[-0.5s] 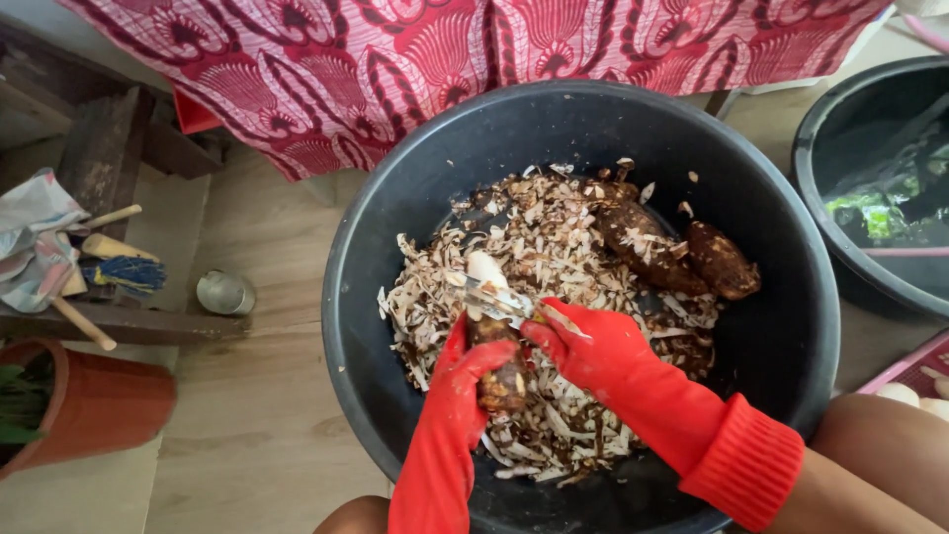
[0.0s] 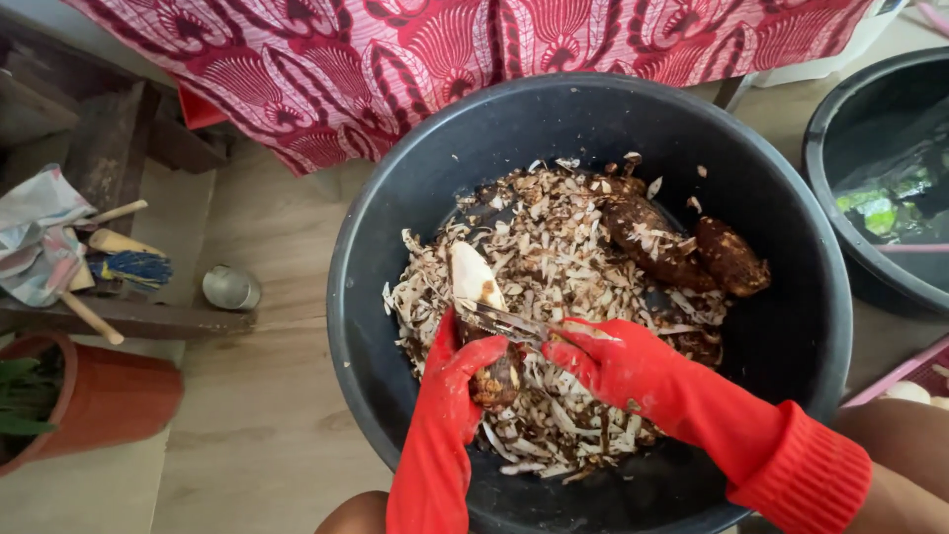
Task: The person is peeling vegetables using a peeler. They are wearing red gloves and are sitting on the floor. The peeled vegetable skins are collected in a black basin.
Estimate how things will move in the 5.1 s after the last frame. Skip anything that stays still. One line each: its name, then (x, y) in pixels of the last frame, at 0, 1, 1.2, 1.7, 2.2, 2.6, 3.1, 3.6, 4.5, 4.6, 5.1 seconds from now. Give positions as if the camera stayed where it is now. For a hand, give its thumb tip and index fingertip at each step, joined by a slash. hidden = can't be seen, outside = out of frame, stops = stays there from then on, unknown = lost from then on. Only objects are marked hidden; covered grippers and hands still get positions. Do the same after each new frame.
partly peeled brown taro root: (483, 325) (522, 346) (506, 342) (516, 340) (528, 332) (527, 332) (524, 324) (514, 320) (510, 317) (519, 317) (503, 313)
metal vegetable peeler: (519, 326) (550, 249) (533, 299) (530, 274) (545, 248) (533, 269) (536, 292) (523, 305) (524, 311) (565, 228) (560, 240)
left hand: (502, 342)/(477, 299) (526, 379)/(526, 315) (508, 372)/(519, 329) (511, 352)/(504, 298) (559, 384)/(520, 302) (559, 377)/(508, 301) (557, 374)/(516, 304) (543, 360)/(512, 292) (541, 368)/(510, 309) (549, 376)/(499, 298) (539, 370)/(486, 291)
right hand: (556, 353)/(555, 342) (574, 288)/(589, 292) (573, 318)/(581, 333) (567, 315)/(571, 290) (571, 290)/(589, 283) (554, 301)/(573, 286) (567, 296)/(572, 310) (560, 319)/(570, 314) (558, 332)/(564, 323) (585, 264)/(615, 284) (589, 274)/(601, 290)

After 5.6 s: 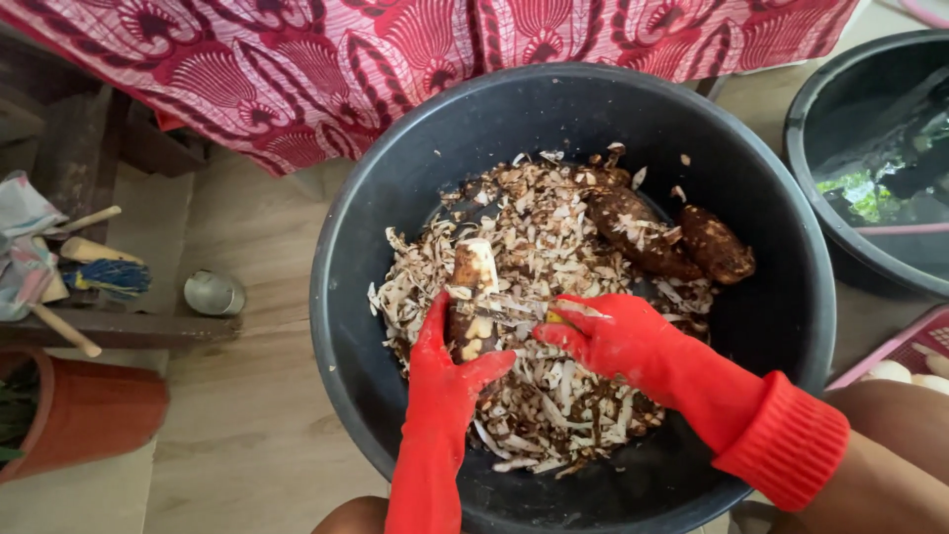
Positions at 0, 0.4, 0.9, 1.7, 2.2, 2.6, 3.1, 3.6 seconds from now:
partly peeled brown taro root: (473, 311) (469, 309) (503, 328) (506, 329) (515, 320) (504, 316) (495, 314) (507, 314)
metal vegetable peeler: (513, 309) (530, 268) (543, 234) (509, 304) (529, 233) (541, 226) (531, 278) (518, 287)
left hand: (510, 352)/(448, 289) (502, 352)/(453, 292) (525, 380)/(499, 305) (537, 362)/(522, 311) (534, 380)/(509, 308) (535, 383)/(498, 298) (529, 367)/(486, 304) (531, 374)/(497, 298)
right hand: (545, 334)/(559, 314) (557, 291)/(573, 290) (566, 276)/(596, 287) (538, 333)/(538, 323) (560, 279)/(573, 278) (581, 275)/(582, 279) (577, 301)/(569, 304) (547, 310)/(561, 301)

